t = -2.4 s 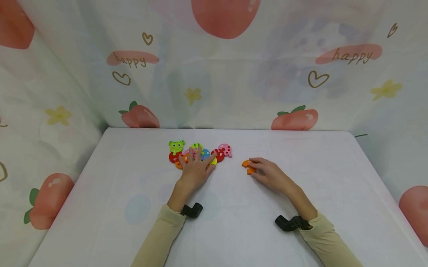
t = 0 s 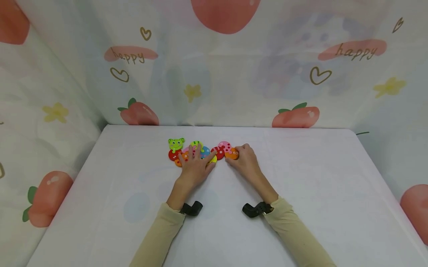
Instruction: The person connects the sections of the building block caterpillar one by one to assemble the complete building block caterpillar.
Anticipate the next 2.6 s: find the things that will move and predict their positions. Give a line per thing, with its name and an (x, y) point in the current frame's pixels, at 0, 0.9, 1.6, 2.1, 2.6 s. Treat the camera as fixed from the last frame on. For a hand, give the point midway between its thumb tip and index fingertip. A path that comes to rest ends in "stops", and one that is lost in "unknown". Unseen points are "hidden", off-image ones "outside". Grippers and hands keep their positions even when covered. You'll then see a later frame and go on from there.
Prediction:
orange caterpillar tail block: (232, 154) (252, 153) stops
multicolored building block caterpillar: (200, 151) (217, 153) stops
right hand: (237, 155) (258, 155) stops

